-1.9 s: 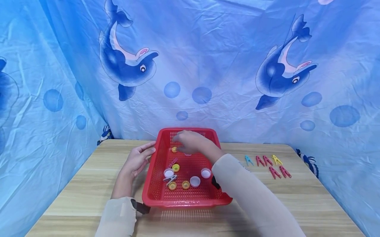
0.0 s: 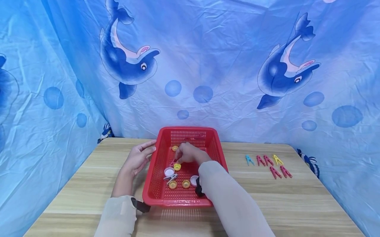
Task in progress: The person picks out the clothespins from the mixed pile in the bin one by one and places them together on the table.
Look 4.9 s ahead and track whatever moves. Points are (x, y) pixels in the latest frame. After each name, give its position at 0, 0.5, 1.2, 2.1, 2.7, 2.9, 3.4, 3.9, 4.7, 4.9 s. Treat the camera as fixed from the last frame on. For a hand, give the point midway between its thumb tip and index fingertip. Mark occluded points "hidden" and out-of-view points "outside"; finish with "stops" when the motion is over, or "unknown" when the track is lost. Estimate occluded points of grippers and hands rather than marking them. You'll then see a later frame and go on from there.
red clothespin: (173, 163) (173, 163) (174, 163) (172, 158) (168, 145) (168, 140) (179, 132) (199, 130) (230, 132) (238, 134)
right hand: (172, 163) (169, 163) (171, 165) (169, 161) (165, 149) (166, 144) (177, 136) (196, 134) (227, 136) (236, 139)

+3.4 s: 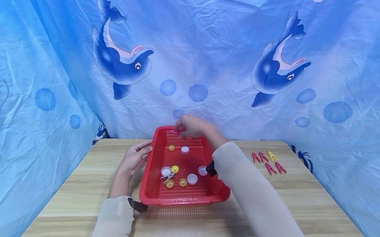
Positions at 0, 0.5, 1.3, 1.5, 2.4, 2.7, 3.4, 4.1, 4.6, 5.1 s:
red clothespin: (175, 131) (195, 128) (225, 130) (233, 132) (255, 158) (258, 166) (259, 169) stops
right hand: (173, 135) (192, 133) (223, 134) (231, 137) (253, 164) (255, 171) (255, 174) (256, 172) (248, 156) (223, 152)

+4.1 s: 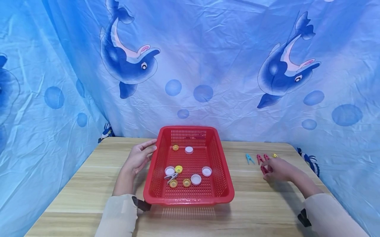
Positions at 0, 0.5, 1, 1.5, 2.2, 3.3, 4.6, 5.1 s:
white clothespin: (172, 176) (172, 176) (172, 176) (172, 176) (172, 176) (173, 175) (184, 170) (183, 171)
right hand: (260, 174) (253, 158) (228, 153) (201, 159) (181, 175) (175, 188) (179, 184) (180, 184)

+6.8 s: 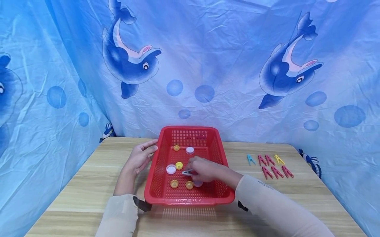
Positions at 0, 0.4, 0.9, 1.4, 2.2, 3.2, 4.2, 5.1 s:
white clothespin: (188, 173) (186, 170) (194, 163) (210, 155) (245, 156) (256, 174) stops
right hand: (184, 179) (182, 176) (191, 169) (207, 160) (242, 160) (251, 178) (251, 177) (251, 166)

